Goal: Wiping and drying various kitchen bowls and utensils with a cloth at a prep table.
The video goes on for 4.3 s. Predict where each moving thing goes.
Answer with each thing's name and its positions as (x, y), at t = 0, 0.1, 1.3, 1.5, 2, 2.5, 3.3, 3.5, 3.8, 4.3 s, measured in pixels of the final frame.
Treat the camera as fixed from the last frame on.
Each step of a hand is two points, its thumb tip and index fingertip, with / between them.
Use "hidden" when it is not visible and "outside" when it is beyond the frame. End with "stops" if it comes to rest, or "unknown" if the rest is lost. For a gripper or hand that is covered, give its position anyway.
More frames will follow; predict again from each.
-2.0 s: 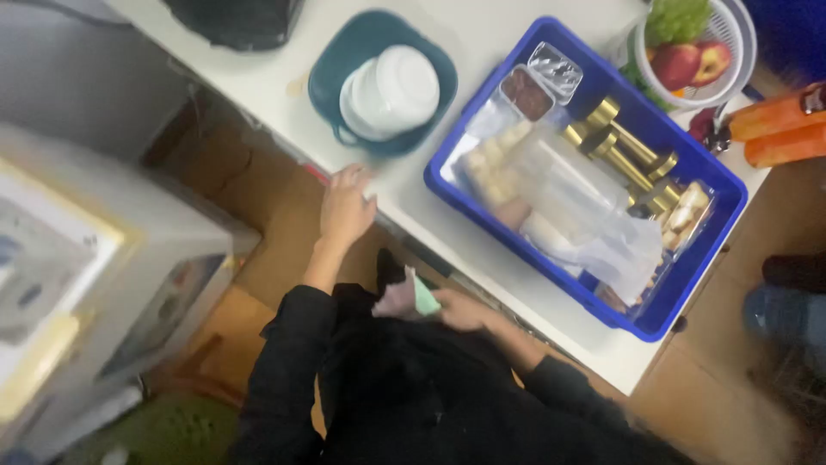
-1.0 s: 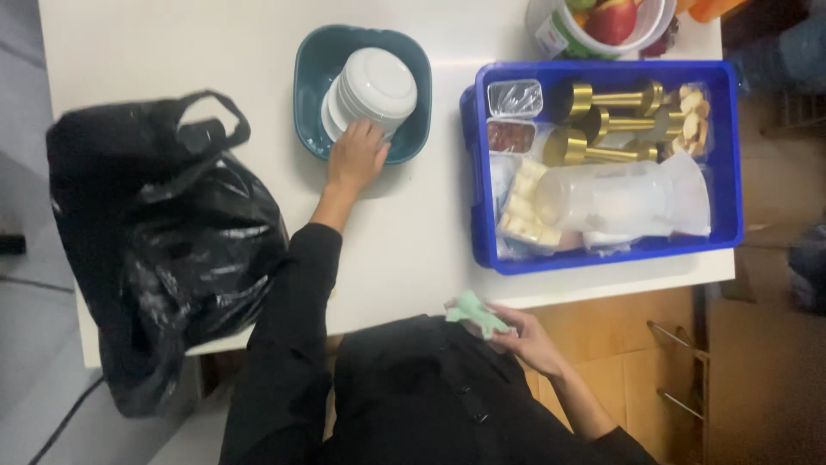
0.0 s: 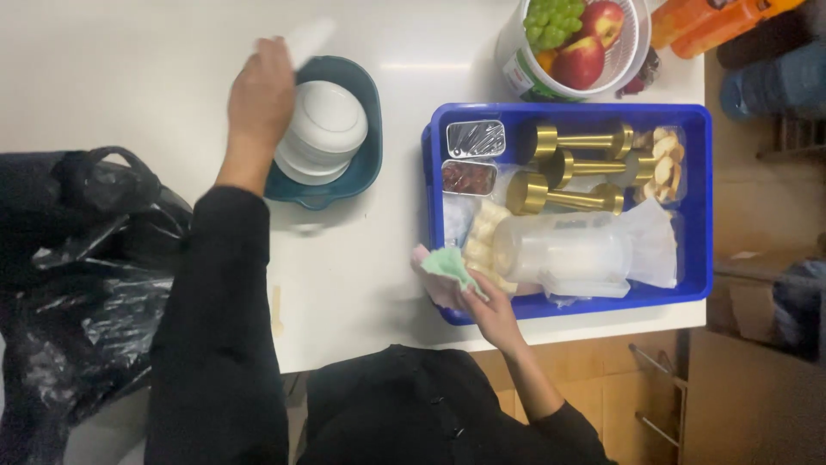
pink and green cloth: (444, 271) (441, 262) (318, 307) (340, 293) (385, 264) (368, 257) (386, 284) (384, 287) (389, 306) (383, 290)
shallow white bowl: (302, 46) (290, 44) (346, 342) (345, 335) (366, 313) (365, 248) (376, 247) (375, 249) (382, 252) (382, 252)
shallow white bowl: (328, 118) (328, 118) (328, 118) (328, 118) (328, 118) (328, 118) (328, 118) (327, 117) (327, 117) (327, 71)
left hand: (287, 76)/(284, 61) (264, 82)/(261, 51) (342, 299)/(345, 297) (331, 304)/(338, 296) (331, 293)/(320, 268) (332, 245)/(331, 235) (317, 137)/(320, 131) (320, 137)/(322, 131) (320, 138)/(324, 130) (298, 79)/(303, 68)
right hand: (465, 290)/(461, 272) (464, 278)/(459, 265) (340, 319)/(317, 294) (336, 309)/(338, 279) (375, 272)/(372, 249) (377, 242)/(367, 237) (386, 268)/(381, 271) (386, 274)/(403, 268) (386, 292)/(403, 283) (391, 284)/(386, 271)

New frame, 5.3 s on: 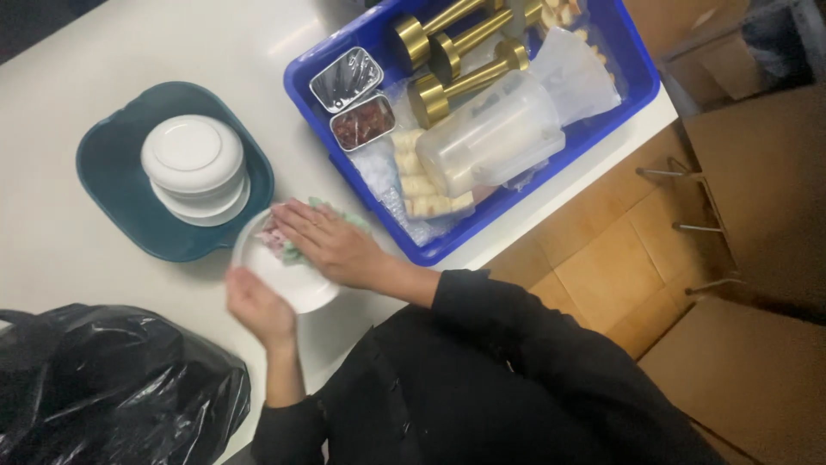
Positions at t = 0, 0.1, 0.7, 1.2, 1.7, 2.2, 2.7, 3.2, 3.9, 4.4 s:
pink and green cloth: (294, 236) (303, 239) (266, 283) (294, 256) (317, 236) (366, 262) (369, 262) (322, 245) (251, 255) (277, 295)
shallow white bowl: (289, 260) (308, 257) (314, 305) (253, 262) (286, 250) (330, 249) (330, 253) (323, 251) stops
shallow white bowl: (191, 155) (191, 155) (191, 155) (191, 155) (191, 155) (191, 155) (196, 156) (125, 114) (292, 239) (271, 254)
left hand: (235, 270)/(246, 254) (250, 264)/(255, 249) (283, 291)/(283, 286) (226, 292)/(209, 283) (253, 256)/(251, 245) (205, 190)/(198, 160) (207, 184)/(209, 160) (110, 148)/(90, 121) (243, 269)/(235, 244) (206, 274)/(219, 249)
right hand: (299, 257)/(273, 228) (287, 277)/(263, 241) (303, 288)/(254, 289) (284, 222)/(280, 219) (300, 222)/(299, 215) (360, 248)/(362, 248) (355, 252)/(361, 248) (344, 261)/(326, 233) (288, 255)/(264, 243) (307, 290)/(293, 282)

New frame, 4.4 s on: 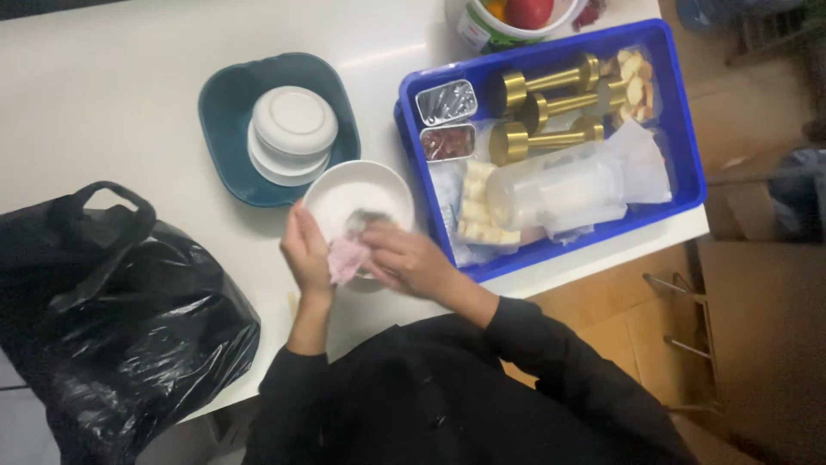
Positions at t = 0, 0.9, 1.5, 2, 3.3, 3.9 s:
pink and green cloth: (352, 251) (380, 244) (395, 231) (434, 274) (433, 273) (362, 186)
shallow white bowl: (357, 214) (375, 218) (365, 250) (368, 248) stops
shallow white bowl: (296, 120) (296, 120) (296, 120) (296, 120) (280, 73) (348, 202)
left hand: (301, 210)/(314, 194) (328, 248)/(319, 221) (352, 229)/(351, 225) (340, 231)/(332, 228) (255, 86)/(251, 59) (298, 201)/(316, 188)
right hand: (377, 256)/(372, 244) (378, 215)/(374, 214) (380, 242)/(362, 238) (435, 277)/(439, 271) (444, 277)/(430, 280) (375, 224)/(375, 216)

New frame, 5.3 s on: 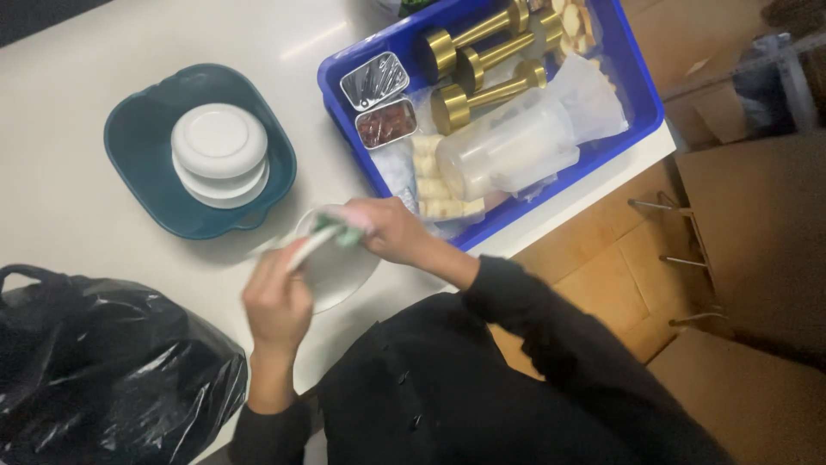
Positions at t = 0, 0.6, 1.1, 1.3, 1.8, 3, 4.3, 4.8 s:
pink and green cloth: (342, 225) (337, 210) (376, 250) (373, 259) (386, 291) (298, 246) (369, 252) (366, 226)
shallow white bowl: (327, 258) (328, 254) (338, 245) (339, 245) (339, 244) hidden hidden hidden
shallow white bowl: (218, 141) (218, 141) (218, 141) (219, 141) (210, 127) (339, 263) (339, 243) (340, 242)
shallow white bowl: hidden hidden hidden hidden (227, 145) (227, 145) (221, 145) (169, 130)
left hand: (295, 269)/(301, 239) (292, 242)/(292, 238) (236, 190)/(227, 165) (221, 172)/(228, 145) (197, 148)/(189, 144) (314, 258)/(318, 251) (226, 180)/(227, 141) (173, 170)/(147, 139)
right hand: (341, 250)/(310, 228) (335, 237)/(328, 220) (365, 245)/(367, 238) (366, 241)/(373, 232) (377, 281)/(387, 279) (330, 249)/(297, 228) (369, 251)/(368, 238) (363, 236)/(377, 212)

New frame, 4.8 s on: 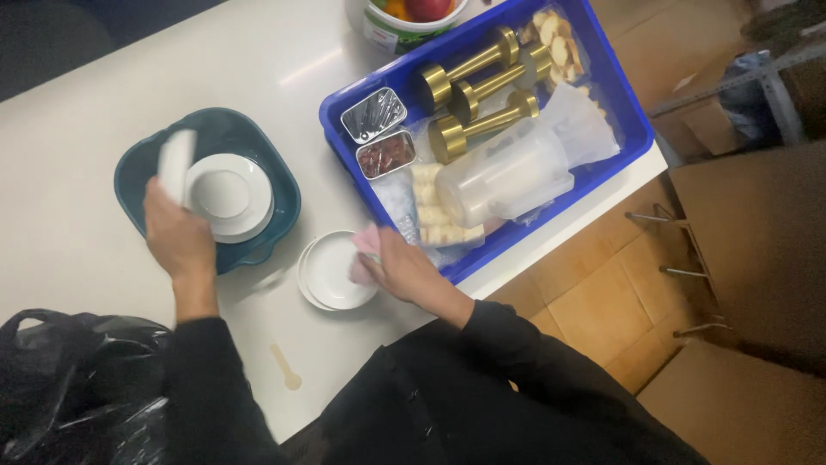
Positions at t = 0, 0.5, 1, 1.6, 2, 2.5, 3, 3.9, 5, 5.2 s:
pink and green cloth: (366, 253) (305, 255) (323, 292) (345, 286) (367, 281) (371, 261) (322, 216) (335, 260) (375, 273) (370, 272)
shallow white bowl: (176, 168) (298, 272) (344, 296) (313, 250) (340, 270) (338, 275) (338, 275) (338, 275) hidden hidden
small white plate: (227, 195) (227, 195) (227, 195) (227, 195) (227, 187) (225, 177) (225, 197) (327, 278) (348, 272) (338, 273)
shallow white bowl: hidden hidden hidden hidden hidden hidden hidden (197, 214) (224, 178) (219, 172)
left hand: (179, 206)/(154, 177) (251, 285)/(265, 271) (317, 276)/(323, 282) (286, 281)/(281, 269) (231, 224)/(233, 191) (229, 209)/(230, 184) (207, 224)/(176, 219) (318, 265)/(319, 251) (245, 200)/(244, 174) (225, 185)/(216, 163)
right hand: (363, 263)/(377, 239) (318, 287)/(295, 251) (314, 285)/(279, 256) (336, 260)/(330, 268) (363, 264)/(372, 246) (371, 281)/(380, 244) (343, 220)/(336, 197) (331, 272)/(323, 242) (370, 268)/(390, 254) (370, 267)/(372, 251)

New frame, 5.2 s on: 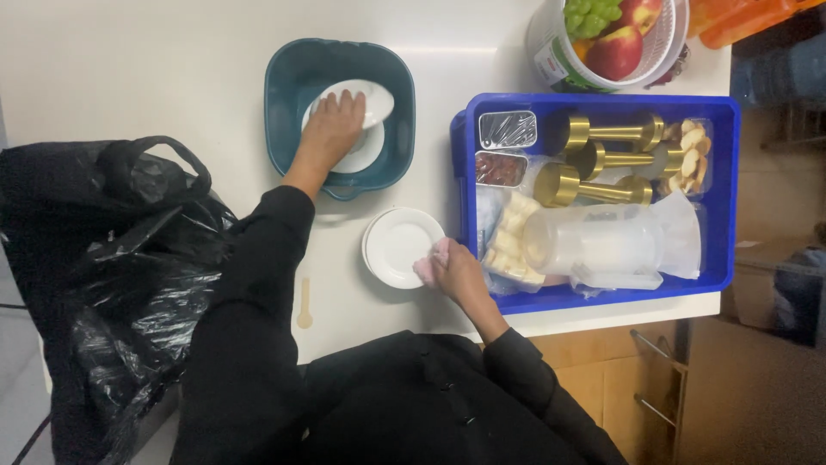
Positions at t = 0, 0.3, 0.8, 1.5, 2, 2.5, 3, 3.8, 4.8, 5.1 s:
pink and green cloth: (432, 262) (447, 222) (393, 174) (431, 197) (466, 178) (446, 276) (454, 270) (389, 137) (470, 173) (454, 214)
shallow white bowl: (352, 105) (339, 112) (419, 197) (415, 198) (431, 201) (417, 244) (414, 250) stops
small white plate: (347, 137) (347, 137) (347, 137) (347, 137) (347, 137) (344, 126) (353, 123) (368, 161) (429, 195) (435, 178)
left hand: (353, 119)/(357, 96) (321, 130)/(314, 93) (363, 184)/(370, 170) (388, 197)/(388, 177) (401, 196)/(404, 184) (341, 151)/(347, 125) (341, 141)/(350, 116) (320, 150)/(332, 145) (401, 183)/(401, 171) (388, 202)/(380, 183)
right hand: (435, 258)/(444, 246) (448, 228)/(452, 210) (394, 222)/(391, 196) (426, 176)/(420, 186) (465, 169)/(455, 182) (439, 259)/(436, 275) (447, 257)/(467, 254) (383, 191)/(378, 147) (450, 169)/(449, 178) (458, 186)/(452, 202)

